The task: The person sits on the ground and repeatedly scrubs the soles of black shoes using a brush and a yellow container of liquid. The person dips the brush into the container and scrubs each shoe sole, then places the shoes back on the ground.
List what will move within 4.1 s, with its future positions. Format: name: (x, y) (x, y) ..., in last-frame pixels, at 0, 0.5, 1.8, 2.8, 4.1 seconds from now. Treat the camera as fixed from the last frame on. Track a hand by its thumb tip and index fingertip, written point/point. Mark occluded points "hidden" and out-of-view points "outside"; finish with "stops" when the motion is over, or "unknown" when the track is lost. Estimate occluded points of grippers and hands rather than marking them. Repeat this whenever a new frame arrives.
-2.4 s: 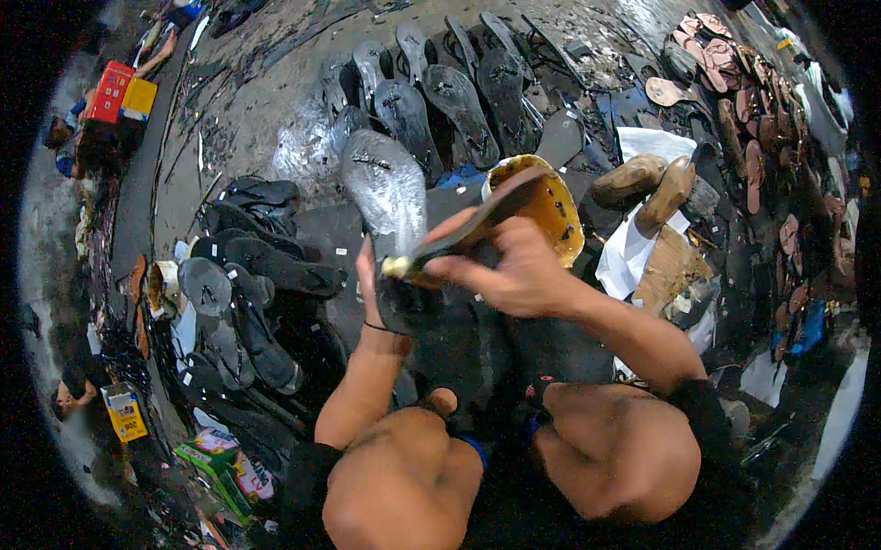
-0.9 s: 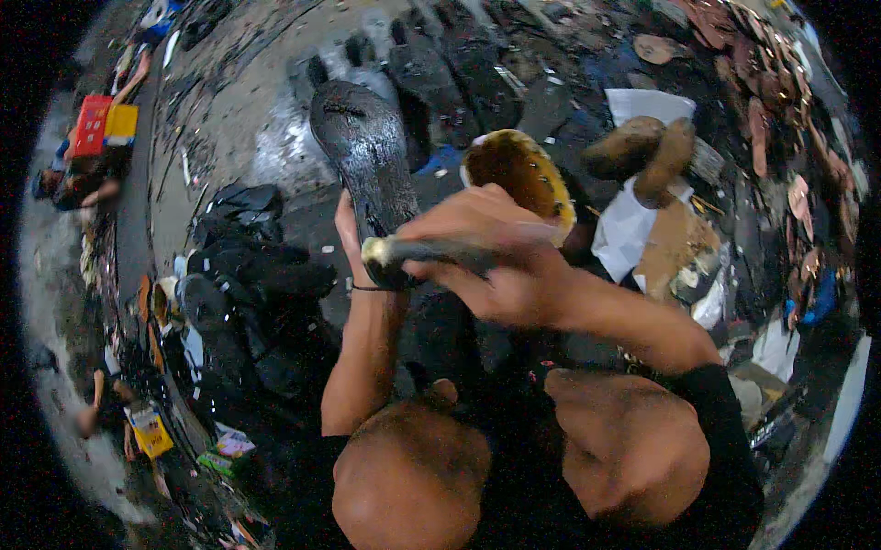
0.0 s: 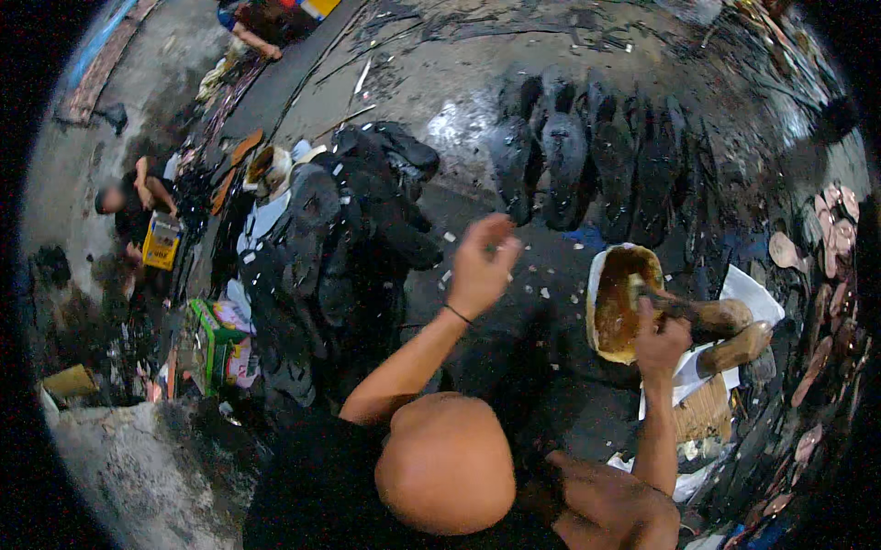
wooden-handled brush: (658, 301) (669, 359) (521, 319) (638, 389) (549, 274)
black flip-flop: hidden (504, 304) (508, 293) (465, 315) (549, 245)
left hand: (516, 242)/(505, 223) (466, 328)/(465, 300) (480, 256)/(510, 245) (448, 301)/(470, 305) (505, 232)/(537, 245)
right hand: (643, 308)/(653, 303) (639, 365)/(659, 369) (528, 312)/(533, 295) (629, 392)/(640, 386) (515, 317)/(506, 283)

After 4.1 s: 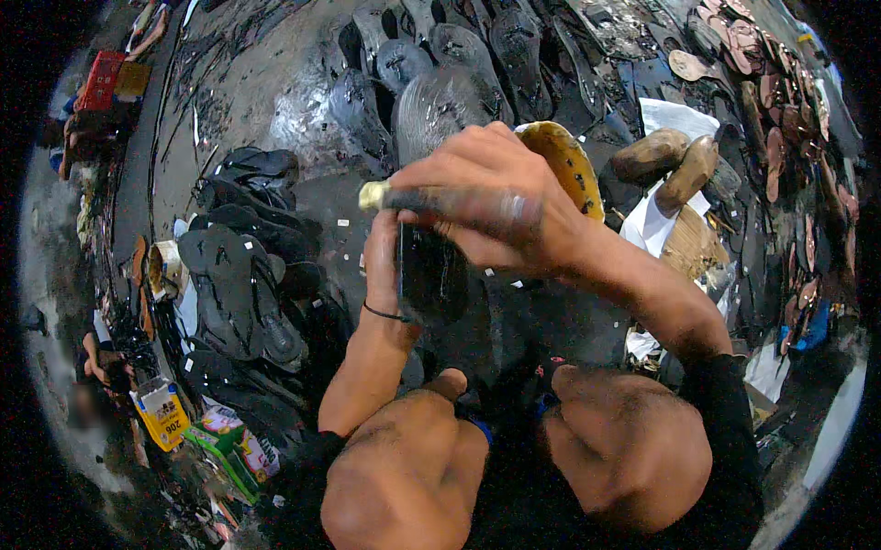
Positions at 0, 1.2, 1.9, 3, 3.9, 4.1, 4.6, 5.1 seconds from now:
wooden-handled brush: (447, 203) (607, 215) (605, 267) (527, 113) (497, 244) (569, 172) (575, 199) (484, 219)
black flip-flop: (438, 172) (351, 27) stops
black flip-flop: hidden (216, 283) (423, 289) (443, 248) (378, 287) (413, 298) (382, 216) (378, 178)
left hand: (382, 185)/(425, 179) (260, 286)/(221, 280) (413, 282)/(402, 263) (384, 217)/(429, 194) (335, 254)/(359, 238) (378, 295)/(417, 292) (372, 225)/(405, 217) (342, 203)/(386, 181)
right hand: (437, 271)/(403, 242) (589, 226)/(604, 212) (587, 268)/(608, 264) (497, 134)/(491, 118) (497, 269)/(492, 251) (568, 177)/(571, 165) (541, 228)/(533, 204) (468, 277)/(441, 246)

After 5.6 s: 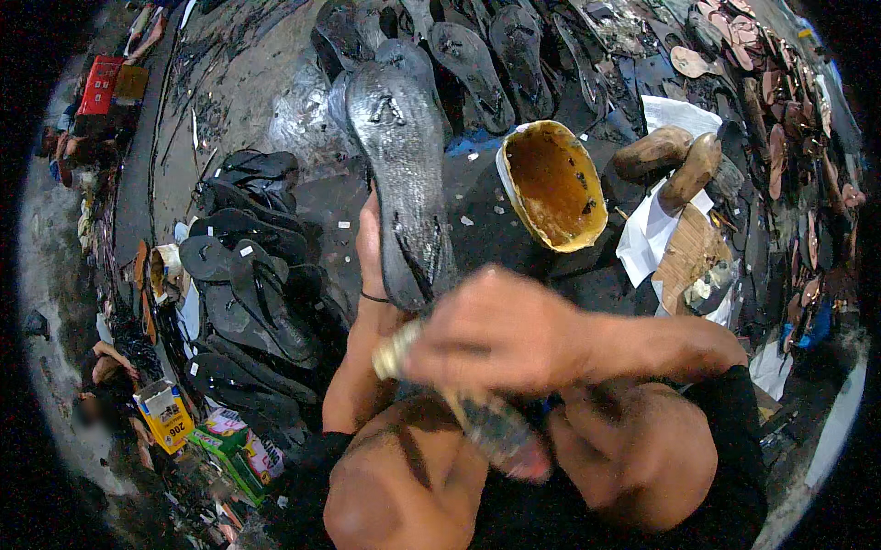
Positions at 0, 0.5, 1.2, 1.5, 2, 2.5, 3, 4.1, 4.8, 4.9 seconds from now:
wooden-handled brush: (461, 399) (476, 394) (438, 352) (554, 258) (597, 176) (599, 228) (591, 227) (553, 175) (507, 96) (504, 127)
black flip-flop: (403, 179) (368, 186) (416, 163) (388, 29) (383, 12) stops
black flip-flop: hidden hidden (254, 302) (254, 302) (254, 302) (351, 313) (355, 295) (443, 263) (430, 272) (437, 272)
black flip-flop: hidden hidden hidden hidden hidden (368, 318) (514, 343) stops
black flip-flop: hidden hidden hidden hidden hidden (343, 261) (367, 225) stops
left hand: (370, 192)/(414, 181) (353, 195)/(385, 182) (389, 163)/(422, 154) (365, 43)/(388, 32) (322, 288)/(305, 281) (412, 311)/(400, 284) (354, 289)/(348, 262) (417, 217)/(458, 202) (382, 251)/(413, 222) (384, 238)/(416, 207)
right hand: (449, 333)/(409, 320) (458, 354)/(427, 342) (466, 345)/(435, 332) (538, 280)/(534, 260) (569, 190)/(578, 181) (591, 240)/(613, 240) (575, 237)/(595, 234) (513, 207)/(506, 169) (464, 184)/(464, 155) (483, 133)/(485, 113)

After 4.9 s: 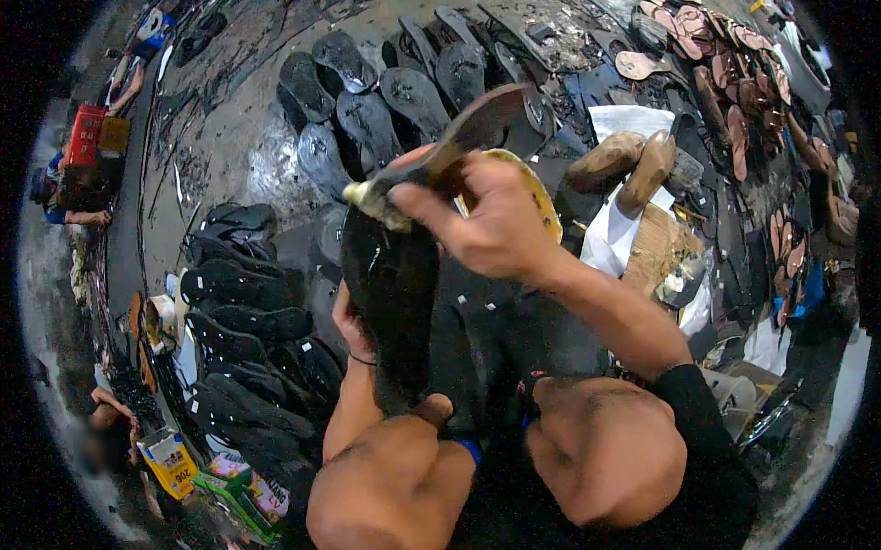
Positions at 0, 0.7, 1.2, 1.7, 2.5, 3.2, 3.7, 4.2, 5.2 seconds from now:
wooden-handled brush: (438, 158) (541, 169) (457, 223) (421, 216) (397, 370) (536, 243) (548, 225) (524, 230) (428, 150)
black flip-flop: (391, 296) (374, 328) (343, 243) (318, 222) (376, 207) (376, 47) (388, 48) stops
black flip-flop: (468, 344) (468, 344) (468, 344) (468, 344) (468, 344) (468, 344) (468, 344) (381, 313) (349, 265)
left hand: (352, 273)/(377, 241) (362, 345)/(392, 338) (328, 262)/(362, 248) (293, 251)/(320, 220) (354, 231)/(383, 216) (358, 78)/(369, 69) (389, 318)/(380, 296) (434, 256)/(413, 231) (312, 275)/(343, 230)
right hand: (419, 167)/(420, 148) (523, 196)/(526, 182) (435, 263)/(427, 231) (405, 279)/(380, 258) (398, 332)/(364, 327) (521, 258)/(520, 245) (541, 235)/(558, 225) (503, 249)/(497, 237) (405, 195)/(401, 172)

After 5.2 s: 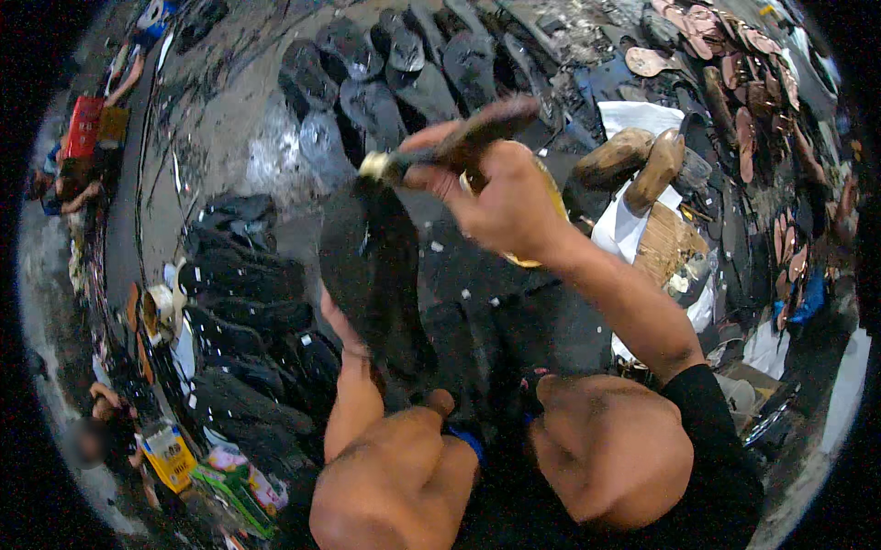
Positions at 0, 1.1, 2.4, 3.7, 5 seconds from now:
wooden-handled brush: (447, 146) (406, 200) (559, 245) (553, 245) (423, 305)
black flip-flop: (374, 275) (389, 239) (467, 57) (456, 17) (456, 17)
black flip-flop: (331, 311) (331, 311) hidden (442, 291) (363, 286)
left hand: (318, 269)/(351, 224) (352, 242)/(383, 225) (429, 58)/(449, 52) (474, 310)/(451, 266) (320, 260)/(345, 234)
right hand: (421, 191)/(417, 167) (398, 253)/(385, 228) (531, 265)/(529, 248) (534, 257)/(527, 249) (408, 254)/(392, 233)

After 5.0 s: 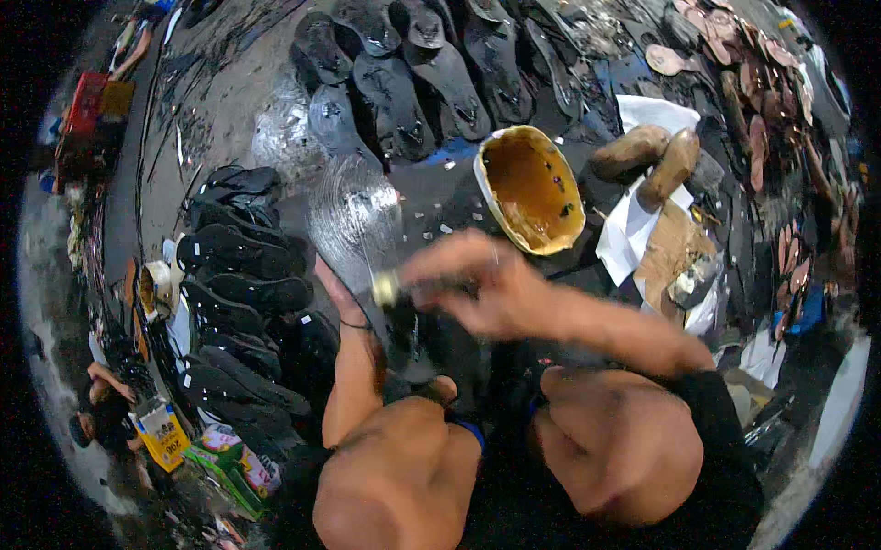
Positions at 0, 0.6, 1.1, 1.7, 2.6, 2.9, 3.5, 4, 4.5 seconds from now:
wooden-handled brush: (434, 283) (587, 233) (432, 148) (457, 279) (507, 240) (558, 172) (590, 225) (578, 228) (596, 216)
black flip-flop: (369, 261) (398, 294) (402, 199) (380, 168) (292, 152) (295, 142) stops
black flip-flop: hidden hidden hidden hidden (221, 274) (221, 274) (432, 278) (435, 282) (459, 322)
black flip-flop: hidden hidden hidden hidden (221, 236) (221, 236) (221, 236) (380, 269) (396, 256)
left hand: (325, 234)/(352, 207) (367, 314)/(384, 306) (357, 215)/(398, 199) (341, 212)/(367, 184) (286, 162)/(289, 157) (250, 224)/(238, 233) (453, 297)/(443, 264) (423, 271)/(423, 250) (492, 356)/(500, 318)
right hand: (421, 229)/(405, 205) (577, 243)/(591, 230) (414, 204)/(398, 173) (439, 316)/(404, 299) (488, 257)/(487, 240) (550, 176)/(556, 163) (577, 237)/(591, 232) (561, 230)/(579, 227) (574, 226)/(577, 230)

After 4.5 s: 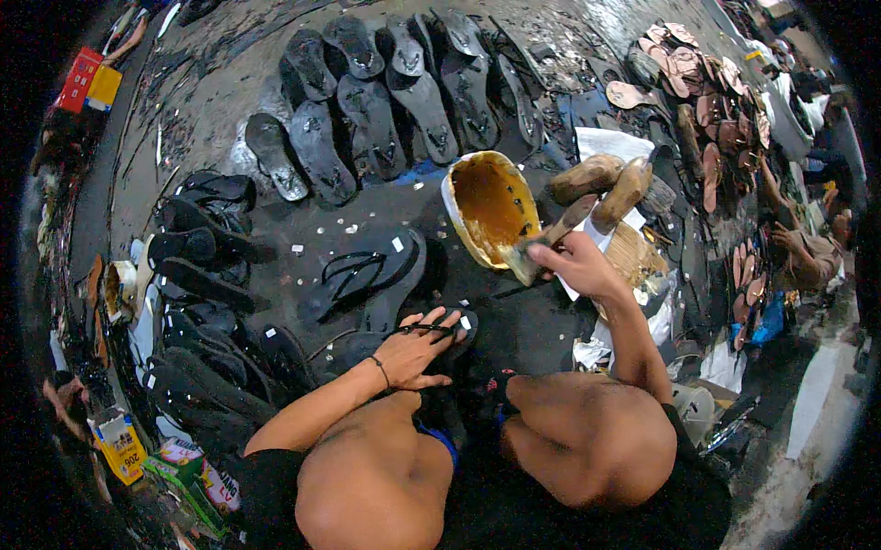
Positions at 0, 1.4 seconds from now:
wooden-handled brush: (551, 238) (442, 273)
black flip-flop: (420, 341) (334, 298)
left hand: (452, 373)/(460, 338) (289, 284)/(326, 258)
right hand: (530, 246)/(533, 252) (441, 278)/(437, 261)

